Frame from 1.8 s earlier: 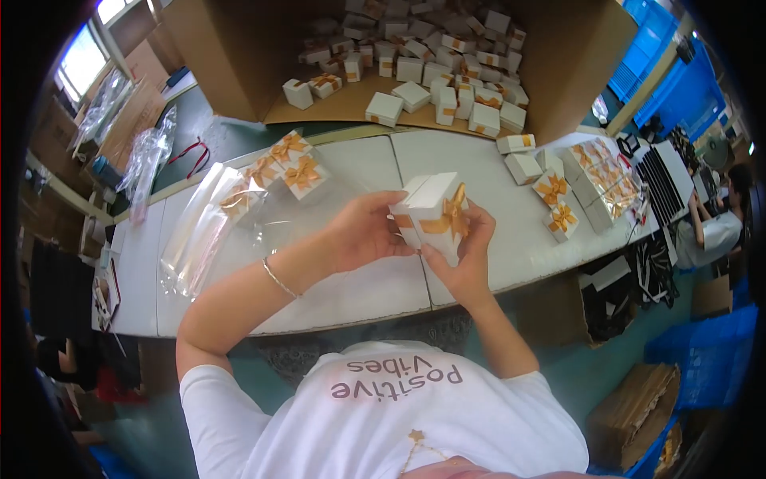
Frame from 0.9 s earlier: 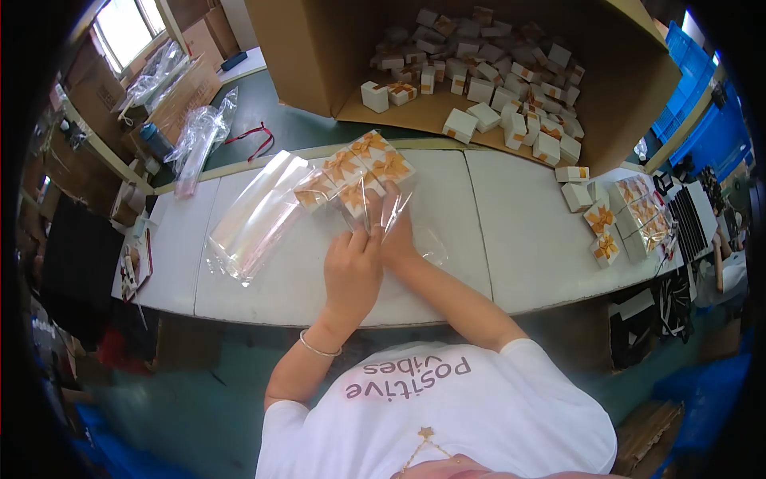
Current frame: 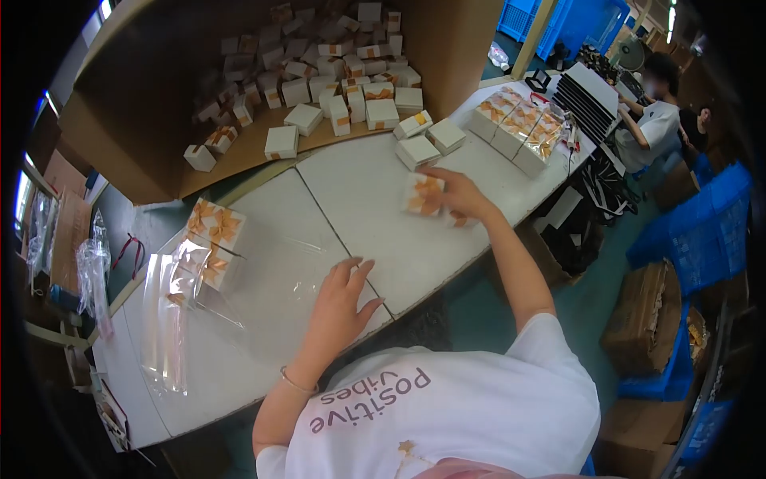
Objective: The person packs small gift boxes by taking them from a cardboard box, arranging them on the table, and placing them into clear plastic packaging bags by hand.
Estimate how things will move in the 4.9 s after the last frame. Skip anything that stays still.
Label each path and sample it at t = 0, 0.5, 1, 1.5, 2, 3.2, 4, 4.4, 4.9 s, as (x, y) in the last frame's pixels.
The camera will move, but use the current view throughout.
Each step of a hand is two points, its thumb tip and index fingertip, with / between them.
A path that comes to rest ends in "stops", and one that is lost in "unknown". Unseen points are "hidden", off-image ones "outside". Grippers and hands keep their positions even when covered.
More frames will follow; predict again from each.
white gift box with gold bow: (425, 194) (378, 258) (353, 268) (301, 325) hidden hidden hidden hidden hidden
white gift box with gold bow: (460, 217) (431, 239) (364, 270) (270, 322) (199, 319) (211, 323) stops
white gift box with gold bow: (416, 152) (416, 152) (416, 152) (416, 152) (416, 152) (398, 180) (370, 281) (376, 272) (375, 295)
white gift box with gold bow: (445, 135) (445, 135) (445, 135) (445, 135) (445, 135) (428, 150) (417, 218) (417, 237) (389, 274)
clear plastic bag: (245, 273) (245, 273) (245, 273) (237, 281) (230, 278) (249, 297) stops
left hand: (378, 301)/(371, 262) (382, 279)/(367, 225) (371, 290)/(346, 251) (257, 337)/(216, 324) (243, 346)/(220, 326) (349, 322)/(321, 282) (345, 256)/(358, 270) (374, 293)/(355, 253) (371, 315)/(397, 305)
right hand: (425, 192)/(423, 168) (448, 271)/(431, 218) (390, 293)/(402, 239) (311, 310)/(317, 262) (231, 323)/(218, 290) (389, 171)/(401, 145) (421, 214)/(418, 202) (434, 245)/(424, 206) (398, 285)/(376, 275)

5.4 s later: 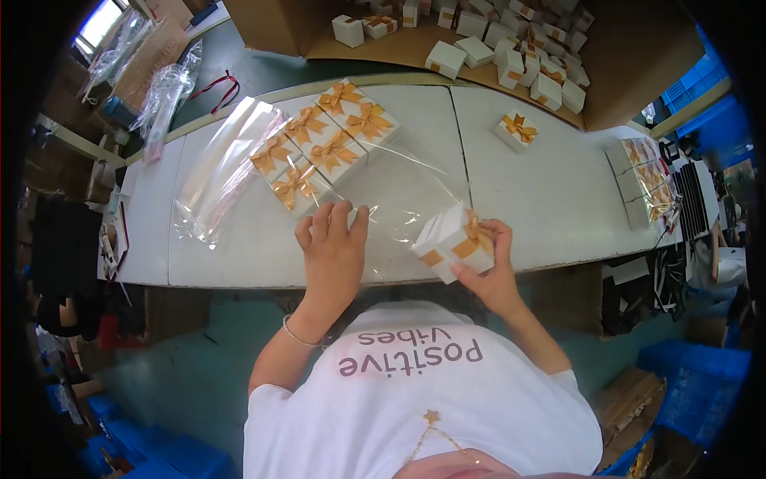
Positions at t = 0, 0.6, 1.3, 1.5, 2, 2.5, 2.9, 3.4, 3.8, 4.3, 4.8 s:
white gift box with gold bow: (467, 237) (387, 181) (397, 149) stops
white gift box with gold bow: (517, 131) (517, 131) (512, 132) (528, 164) (558, 202) (524, 204) (369, 213) (362, 177) stops
white gift box with gold bow: (445, 60) (445, 60) (452, 57) (446, 61) (511, 218) (500, 219) hidden hidden hidden hidden hidden
clear plastic bag: (349, 180) (351, 176) (371, 181) (371, 181) (371, 181) (371, 181) (349, 175) (348, 168) (347, 164) (349, 173) (349, 173)
left hand: (356, 240)/(365, 208) (358, 224)/(360, 214) (468, 79)/(443, 48) (464, 85)/(437, 56) (514, 246)/(514, 187) (368, 247)/(366, 204) (338, 238)/(338, 225) (350, 236)/(348, 224) (361, 242)/(358, 220) (362, 8)/(348, 5) (431, 5)/(424, 18)
right hand: (455, 263)/(486, 220) (374, 216)/(397, 174) (508, 162)/(512, 121) (525, 193)/(532, 152) (536, 216)/(568, 200) (502, 229)/(536, 199) (367, 243)/(389, 200) (362, 247)/(370, 216) (372, 253)/(360, 227) (560, 47)/(569, 43) (535, 23)/(531, 26)

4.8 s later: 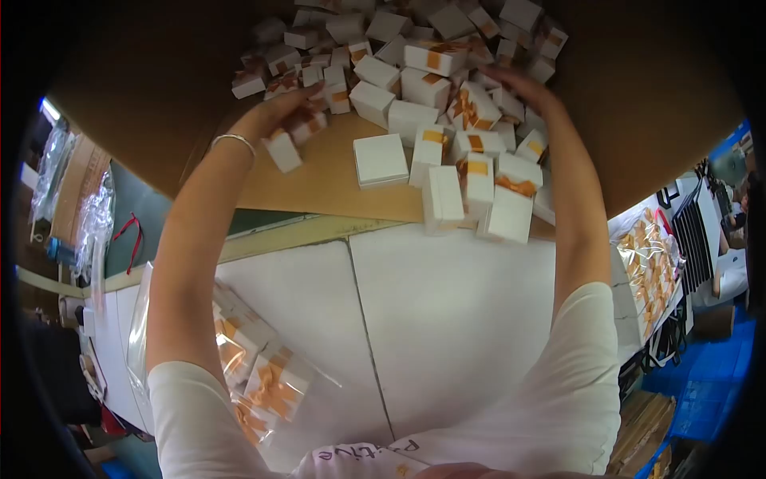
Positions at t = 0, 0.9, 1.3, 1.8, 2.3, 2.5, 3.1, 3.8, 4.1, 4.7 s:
white gift box with gold bow: hidden (471, 398) (425, 461) outside outside outside hidden hidden hidden hidden
white gift box with gold bow: hidden (510, 385) (494, 426) outside outside (283, 472) (259, 466) (247, 453) (226, 449) (226, 449)
clear plastic bag: (261, 377) (261, 377) (261, 377) (261, 377) (261, 377) (251, 374) (253, 358) (245, 371) (251, 377) (247, 365)
bunch of white gift boxes with gold bows: (461, 156) (434, 254) stops
left hand: (320, 82)/(320, 101) (444, 408)/(463, 390) (427, 468)/(425, 460) outside/(395, 449) (264, 470)/(230, 472) (253, 475)/(234, 474) (267, 466)/(244, 462) (257, 473)/(241, 468) outside outside
right hand: (483, 70)/(479, 72) (490, 396)/(534, 365) (500, 422)/(509, 404) outside/(461, 463) outside/(323, 457) outside/(274, 452) (265, 469)/(256, 460) (280, 477)/(272, 469) outside/(286, 476) (276, 461)/(257, 455)

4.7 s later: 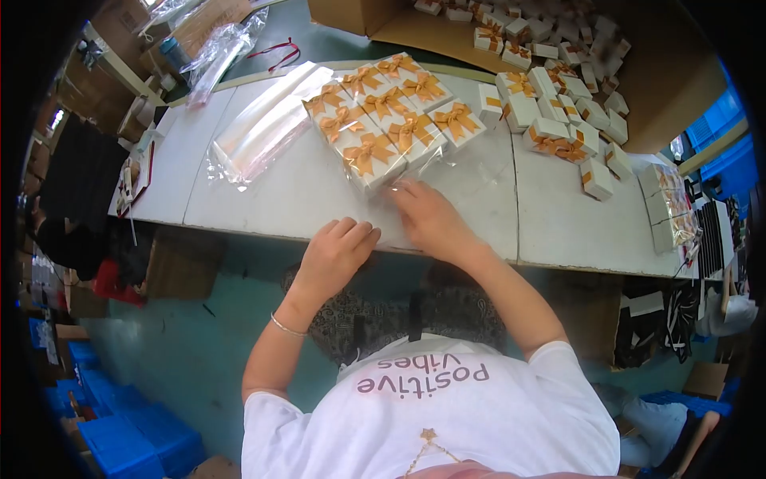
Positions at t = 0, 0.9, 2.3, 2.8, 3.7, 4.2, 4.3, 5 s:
white gift box with gold bow: (456, 122) (456, 122) (439, 143) (439, 137) stops
white gift box with gold bow: (414, 135) (414, 135) (392, 151) (390, 146) stops
white gift box with gold bow: (371, 156) (371, 156) (341, 161) (340, 157) (340, 157) (340, 157) (340, 157) (346, 154)
clear plastic bag: (401, 134) (397, 140) (388, 138) (389, 142) (388, 127) (386, 122) (387, 122) (392, 126)
left hand: (366, 248)/(373, 234) (356, 239)/(356, 238) (441, 206)/(447, 179) (322, 263)/(341, 223) (332, 219)/(318, 223) (321, 191)/(306, 205) (321, 184)/(307, 200) (315, 164)/(315, 193)
right hand: (405, 209)/(392, 192) (369, 247)/(379, 238) (490, 175)/(446, 176) (482, 190)/(472, 188) (475, 191)/(479, 191) (480, 160)/(478, 168) (483, 153)/(479, 163) (472, 139)/(470, 157)

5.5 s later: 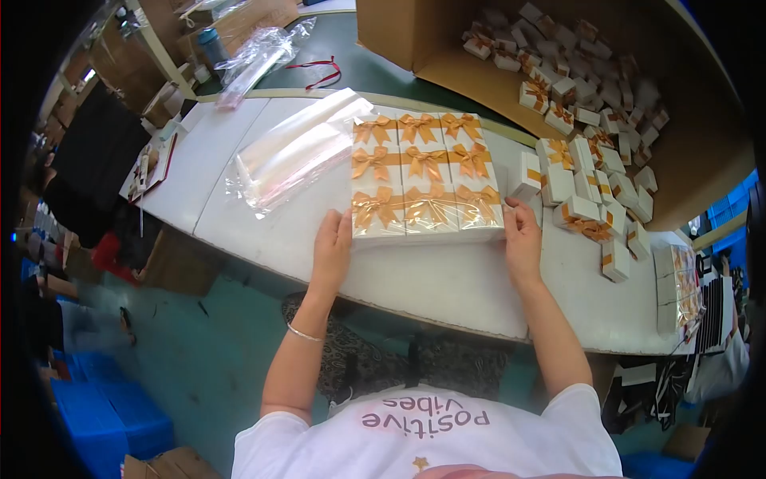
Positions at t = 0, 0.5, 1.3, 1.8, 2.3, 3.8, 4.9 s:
pair of white gift boxes with gold bows: (426, 163) (421, 161) (534, 164) (721, 288) hidden hidden hidden
white gift box with gold bow: (376, 163) (374, 163) (466, 134) hidden hidden hidden hidden
white gift box with gold bow: (479, 206) (465, 202) (580, 230) hidden hidden hidden hidden
white gift box with gold bow: (431, 207) (417, 205) (529, 222) hidden hidden hidden hidden
white gift box with gold bow: (378, 210) (368, 207) (459, 206) hidden hidden hidden hidden
clear plastic bag: (426, 177) (412, 179) (505, 168) (719, 290) hidden (697, 294) (697, 294)
clear plastic bag: hidden hidden hidden hidden hidden (303, 77) (460, 248)
left hand: (347, 213)/(343, 233) (340, 230)/(346, 212) (350, 222)/(394, 181) (355, 195)/(356, 179) unknown
right hand: (506, 207)/(503, 222) (500, 209)/(502, 219) (553, 273)/(593, 238) (699, 327)/(710, 334) unknown

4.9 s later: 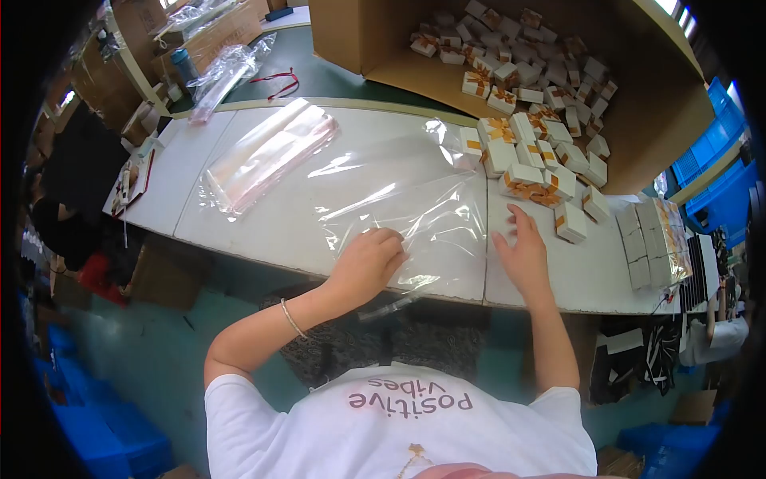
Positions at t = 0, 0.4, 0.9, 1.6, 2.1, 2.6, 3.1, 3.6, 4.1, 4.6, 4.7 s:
clear plastic bag: (401, 216) (398, 194) (382, 205) (354, 173) (321, 155) stops
white gift box with gold bow: (469, 144) (469, 144) (469, 144) (469, 144) (469, 144) (469, 144) (440, 208) (419, 224) (412, 241) (402, 259) (419, 254)
white gift box with gold bow: hidden hidden hidden hidden hidden (515, 178) (498, 243) (496, 234) (453, 230) (432, 247) (449, 241)
left hand: (405, 256)/(398, 250) (404, 220)/(397, 221) (415, 247)/(409, 240) (438, 335)/(440, 333) (310, 202)/(306, 198) (388, 223)/(382, 187) (438, 229)/(448, 195) (407, 229)/(427, 201) (374, 223)/(401, 213) (364, 240)/(386, 211) (366, 227)/(372, 197)
right hand: (494, 234)/(505, 208) (406, 285)/(399, 245) (416, 246)/(402, 220) (311, 217)/(313, 161) (465, 144)/(467, 139) (489, 181)/(505, 156) (499, 252)/(504, 215) (476, 250)/(508, 231) (469, 251)/(449, 226) (418, 281)/(437, 236) (433, 276)/(456, 234)

